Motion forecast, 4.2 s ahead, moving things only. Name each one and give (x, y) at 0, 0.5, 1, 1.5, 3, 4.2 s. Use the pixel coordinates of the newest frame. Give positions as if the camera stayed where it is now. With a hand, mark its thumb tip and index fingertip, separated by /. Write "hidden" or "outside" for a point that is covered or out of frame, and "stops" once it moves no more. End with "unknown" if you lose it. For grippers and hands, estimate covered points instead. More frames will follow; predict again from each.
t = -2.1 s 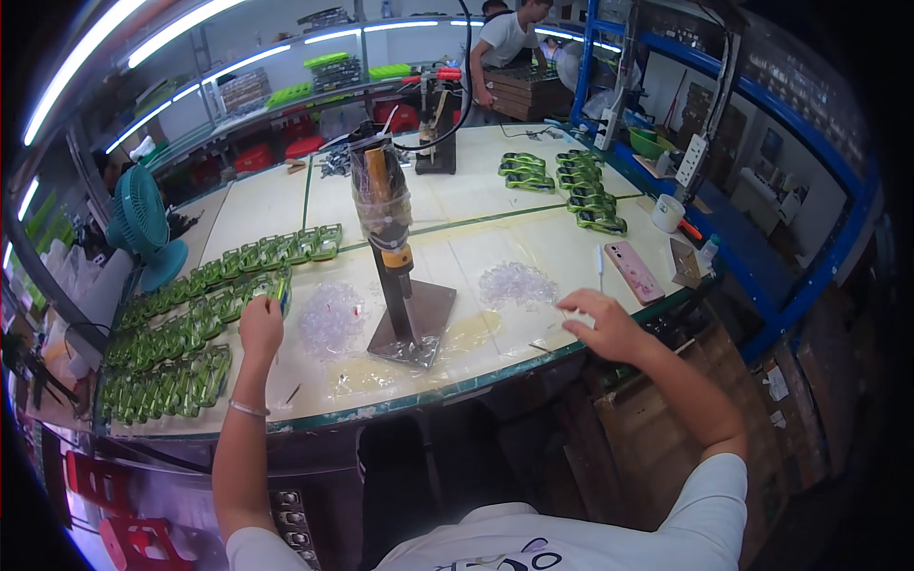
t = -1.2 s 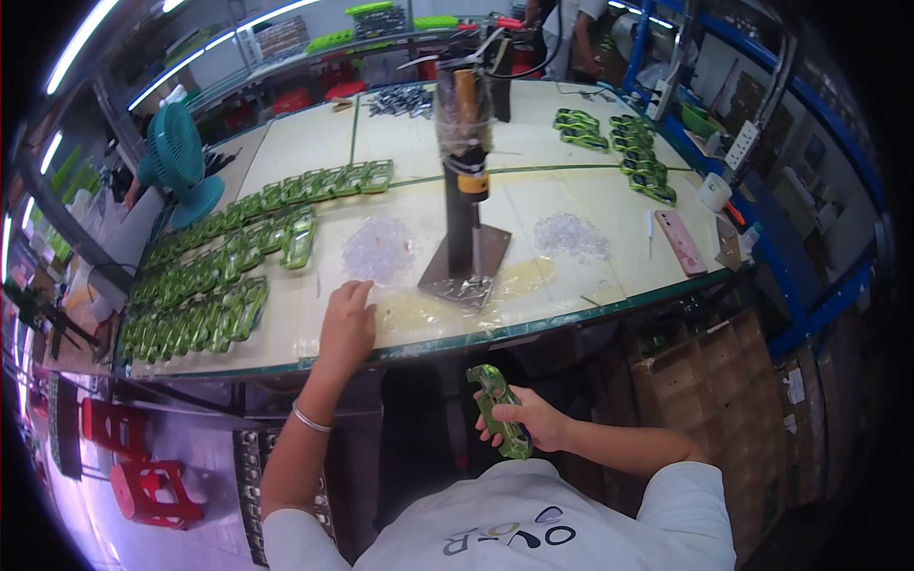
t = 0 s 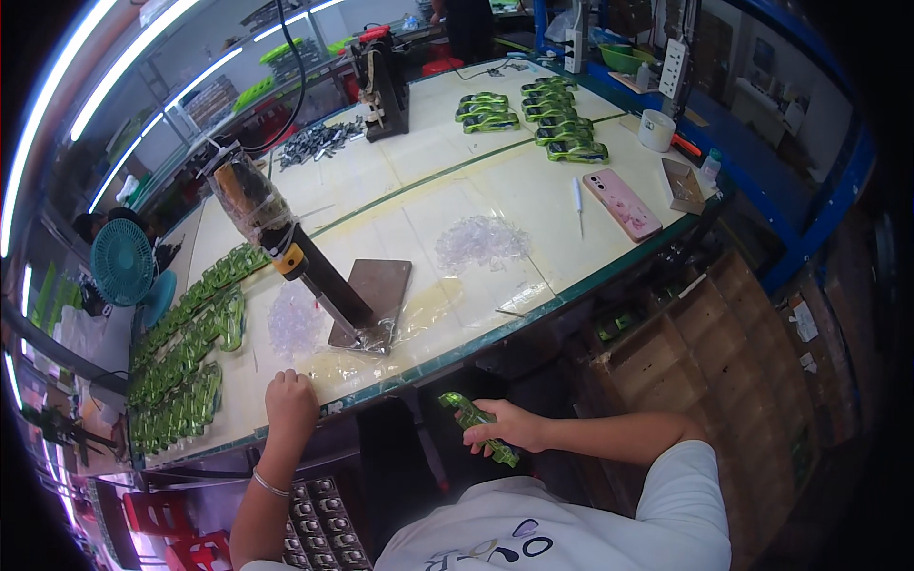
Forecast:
green toy car shell: (478, 428) (478, 427) (477, 425) (477, 404) (469, 412) (448, 452)
left hand: (304, 389)/(303, 391) (303, 379)/(297, 379) (301, 401)/(296, 395) (418, 457)/(416, 440) (447, 423)/(441, 403) (423, 443)/(442, 433)
right hand: (464, 437)/(459, 425) (460, 434)/(461, 428) (458, 431)/(462, 427) (476, 442)/(474, 382) (476, 439)/(473, 387) (506, 308)/(510, 309)

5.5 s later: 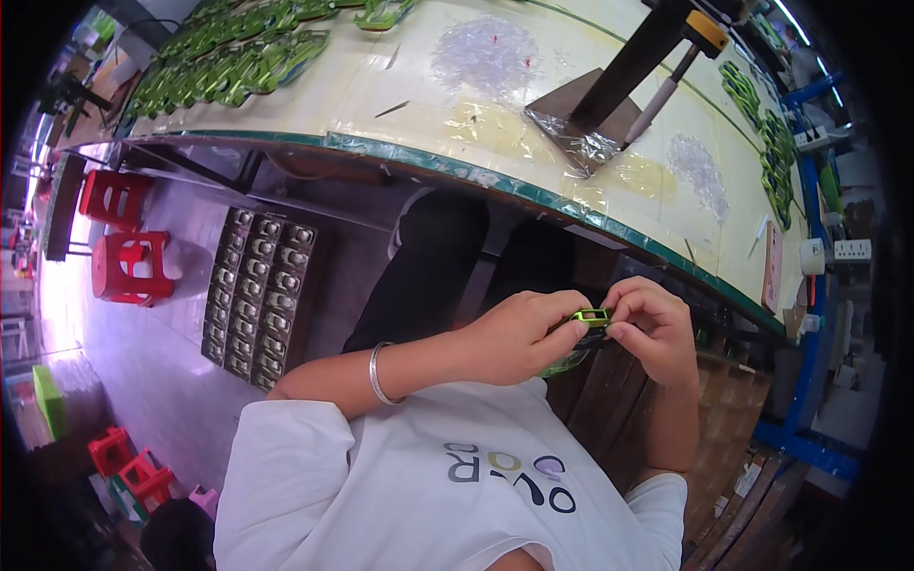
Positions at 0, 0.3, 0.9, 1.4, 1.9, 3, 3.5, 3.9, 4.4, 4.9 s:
green toy car shell: (580, 334) (568, 331) (580, 291) (636, 230) (662, 202) (662, 212) (658, 200) (672, 193) (679, 186) (680, 184)
left hand: (580, 326)/(579, 327) (574, 323)/(581, 314) (553, 348)/(566, 261) (605, 256)/(597, 181) (631, 217)/(609, 152) (645, 228)/(608, 164) (622, 269)/(583, 151) (627, 296)/(586, 147) (627, 318)/(588, 157) (628, 319)/(586, 158)
right hand: (612, 328)/(616, 319) (604, 311)/(610, 271) (527, 336)/(549, 306) (654, 220)/(613, 184) (678, 199)/(615, 162) (686, 209)/(617, 172) (657, 177)/(606, 164) (667, 178)/(615, 160) (673, 170)/(633, 160) (670, 169)/(629, 162)

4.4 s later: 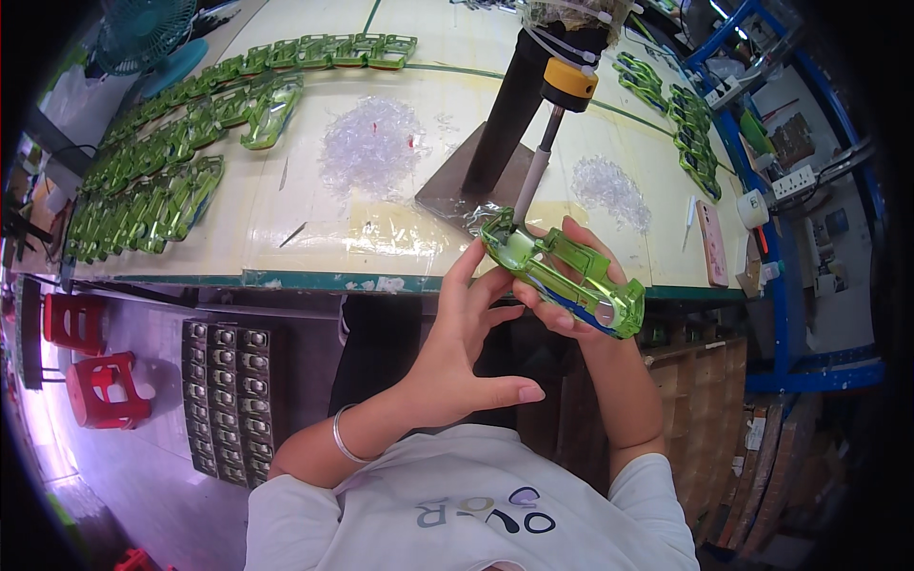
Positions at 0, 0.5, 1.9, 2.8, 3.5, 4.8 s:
green toy car shell: (560, 273) (561, 271) (629, 120) (651, 138) stops
green toy car shell: (200, 196) (200, 196) (195, 183) (519, 373) (543, 363) (537, 351)
left hand: (545, 395)/(480, 239) (545, 397)/(478, 240) (217, 195)/(205, 182) (398, 250)/(393, 249) (334, 195)/(331, 197) (254, 202)/(254, 192)
right hand: (572, 217)/(524, 229) (569, 217)/(521, 233) (631, 126)/(636, 107) (508, 374)/(486, 322) (522, 379)/(510, 326) (504, 389)/(517, 320)

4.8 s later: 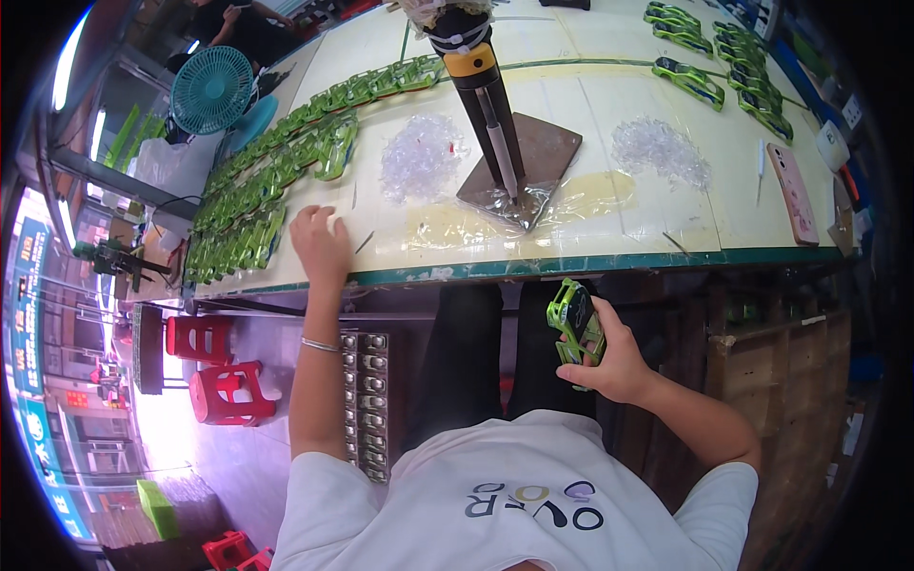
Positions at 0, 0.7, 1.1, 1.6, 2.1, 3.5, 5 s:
green toy car shell: (577, 328) (576, 330) (575, 330) (571, 329) (570, 341) (568, 340) (557, 361)
left hand: (338, 221)/(336, 213) (401, 205)/(398, 205) (442, 278)/(443, 267) (515, 354)/(520, 333) (539, 365)/(545, 336) (528, 362)/(541, 337) (518, 326)/(543, 334)
right hand: (562, 371)/(575, 300) (562, 374)/(575, 302) (562, 373)/(574, 304) (560, 376)/(574, 302) (561, 383)/(571, 309) (564, 379)/(571, 310) (671, 187)/(683, 195)

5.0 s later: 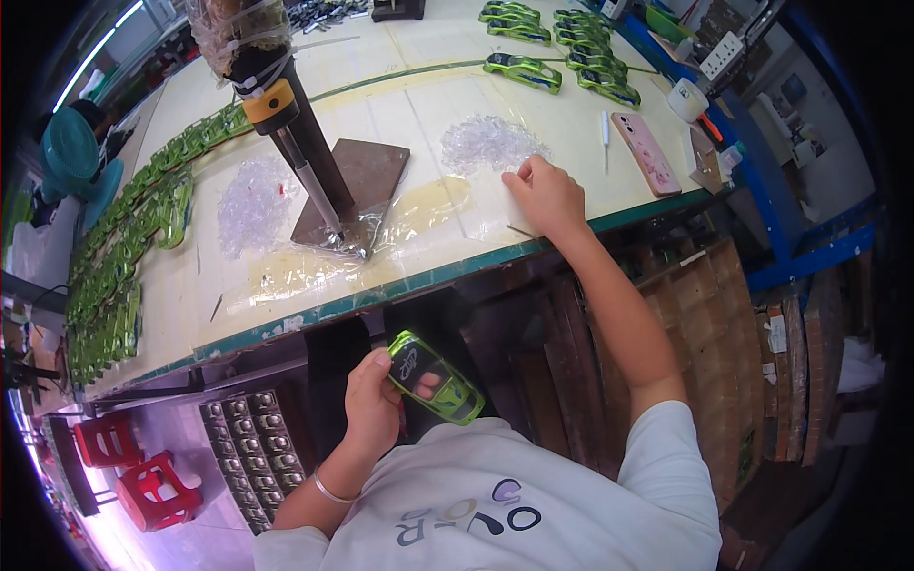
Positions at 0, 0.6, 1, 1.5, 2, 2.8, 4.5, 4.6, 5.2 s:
green toy car shell: (433, 378) (422, 393) (415, 398) (424, 390) (435, 365) (449, 372) (432, 393) (432, 384) (414, 285)
left hand: (382, 357)/(410, 357) (376, 371)/(403, 371) (372, 377)/(397, 379) (383, 368)/(410, 371) (407, 350)/(435, 352) (433, 368)/(449, 360) (397, 410)/(404, 326) (391, 409)/(399, 317) (396, 329)/(367, 234)
right hand: (509, 179)/(524, 183) (518, 179)/(521, 181) (513, 178)/(513, 177) (525, 187)/(512, 184) (473, 317)/(460, 314) (467, 344)/(457, 334) (445, 406)/(415, 331) (444, 388)/(414, 312) (429, 218)/(357, 247)

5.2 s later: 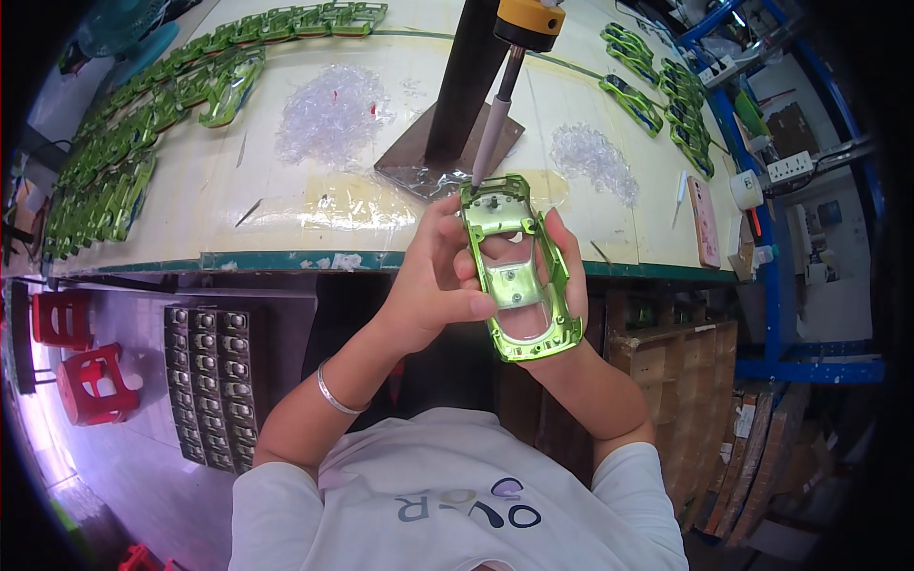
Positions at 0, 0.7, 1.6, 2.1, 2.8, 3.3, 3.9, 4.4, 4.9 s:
green toy car shell: (631, 103) (631, 103) (631, 103) (631, 103) (631, 103) (631, 103) (631, 103) (637, 76) (645, 70)
green toy car shell: (520, 268) (527, 264) (520, 258) (533, 240) (536, 236) (527, 289) (626, 128) (624, 85) (639, 82)
left hand: (497, 308)/(470, 194) (490, 276)/(481, 199) (508, 297)/(454, 191) (512, 387)/(438, 206) (511, 398)/(435, 204) (444, 356)/(401, 236) outside (261, 442)/(301, 456) (256, 513)/(294, 511)
right hand: (557, 208)/(475, 205) (574, 203)/(474, 202) (550, 197)/(487, 200) (547, 186)/(511, 219) (555, 185)/(511, 222) (540, 237)/(487, 268) (620, 146)/(630, 120) (625, 95)/(619, 78) (666, 133)/(661, 115)

